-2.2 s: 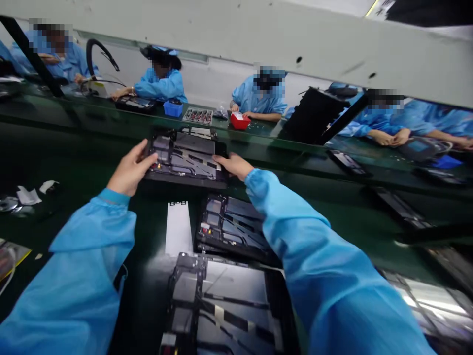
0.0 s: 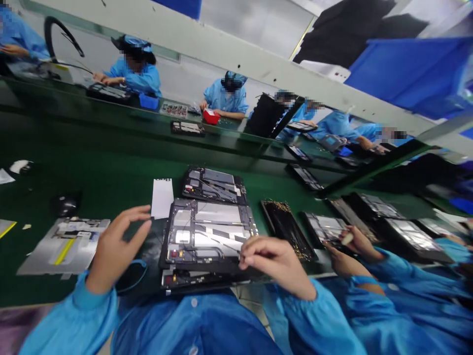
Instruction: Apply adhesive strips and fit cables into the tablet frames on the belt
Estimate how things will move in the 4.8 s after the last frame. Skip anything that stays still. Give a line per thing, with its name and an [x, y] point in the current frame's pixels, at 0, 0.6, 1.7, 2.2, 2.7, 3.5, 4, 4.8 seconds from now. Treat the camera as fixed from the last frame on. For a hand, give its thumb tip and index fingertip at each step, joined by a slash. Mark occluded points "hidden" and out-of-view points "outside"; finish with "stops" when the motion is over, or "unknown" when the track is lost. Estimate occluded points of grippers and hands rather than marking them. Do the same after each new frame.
left hand: [149, 222]/[150, 217] [196, 271]/[202, 267] [196, 270]/[208, 264] [195, 275]/[207, 267] [166, 190]/[166, 182] [169, 188]/[166, 184] [196, 249]/[205, 234] [247, 270]/[247, 262]
right hand: [242, 256]/[243, 260] [222, 270]/[215, 267] [219, 273]/[213, 264] [218, 272]/[211, 264] [178, 182]/[176, 185] [190, 175]/[189, 178] [263, 264]/[258, 264] [257, 262]/[248, 257]

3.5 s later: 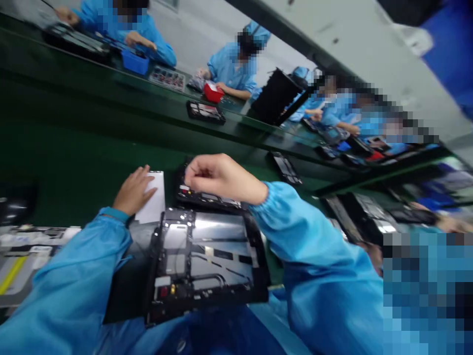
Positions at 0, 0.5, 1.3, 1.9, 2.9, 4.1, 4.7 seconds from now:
black tablet frame with silver panel: [207, 258] [207, 258] [207, 258] [207, 258] [207, 258] [207, 258] [228, 194]
stack of black tablet frames: [207, 195] [207, 195] [207, 195] [207, 195] [207, 195] [207, 195] [205, 180]
left hand: [159, 186]/[156, 180] [197, 301]/[210, 278] [258, 316]/[258, 301] [255, 312]/[253, 302] [257, 313]/[257, 298] [234, 311]/[243, 285] [200, 201]/[179, 164]
right hand: [188, 182]/[187, 186] [277, 304]/[272, 306] [269, 299]/[259, 294] [266, 300]/[260, 295] [267, 298]/[265, 291] [260, 317]/[264, 285] [255, 236]/[266, 208]

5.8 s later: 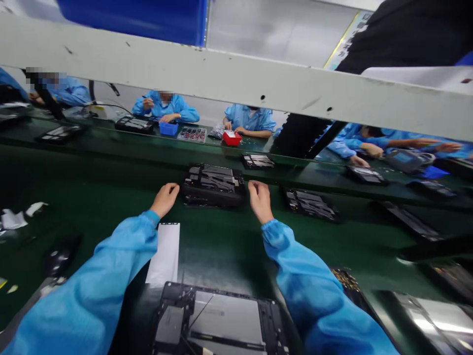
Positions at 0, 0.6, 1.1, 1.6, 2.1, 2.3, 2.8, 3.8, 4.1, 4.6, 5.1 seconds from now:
left hand: [181, 189]/[180, 187] [168, 249]/[171, 237] [165, 245]/[164, 230] outside outside outside outside [167, 245]/[169, 234] [160, 239]/[160, 225] outside outside
right hand: [244, 185]/[238, 188] [165, 226]/[168, 224] [222, 347]/[225, 340] outside outside outside outside [176, 216]/[175, 221] [242, 347]/[247, 338] outside outside

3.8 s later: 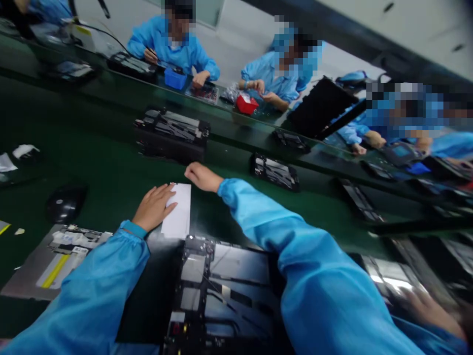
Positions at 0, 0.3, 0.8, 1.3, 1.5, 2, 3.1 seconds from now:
left hand: [175, 203]/[176, 193] [175, 195]/[172, 182] outside outside outside outside outside/[275, 354]
right hand: [188, 175]/[187, 179] [272, 284]/[275, 278] outside outside outside outside outside/[283, 354]

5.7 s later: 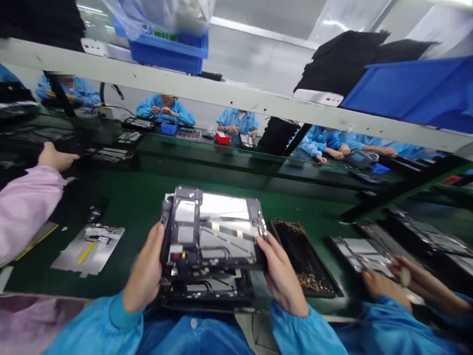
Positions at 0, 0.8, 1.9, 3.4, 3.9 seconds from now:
black tablet frame with silver panel: [214, 230] [213, 209] stops
left hand: [164, 225]/[173, 218] [172, 212]/[173, 205] [162, 207]/[163, 199] [191, 295]/[196, 287] [191, 295]/[196, 286]
right hand: [257, 239]/[252, 225] [193, 201]/[190, 202] [226, 271]/[219, 269] [212, 299]/[205, 287] [210, 299]/[199, 282]

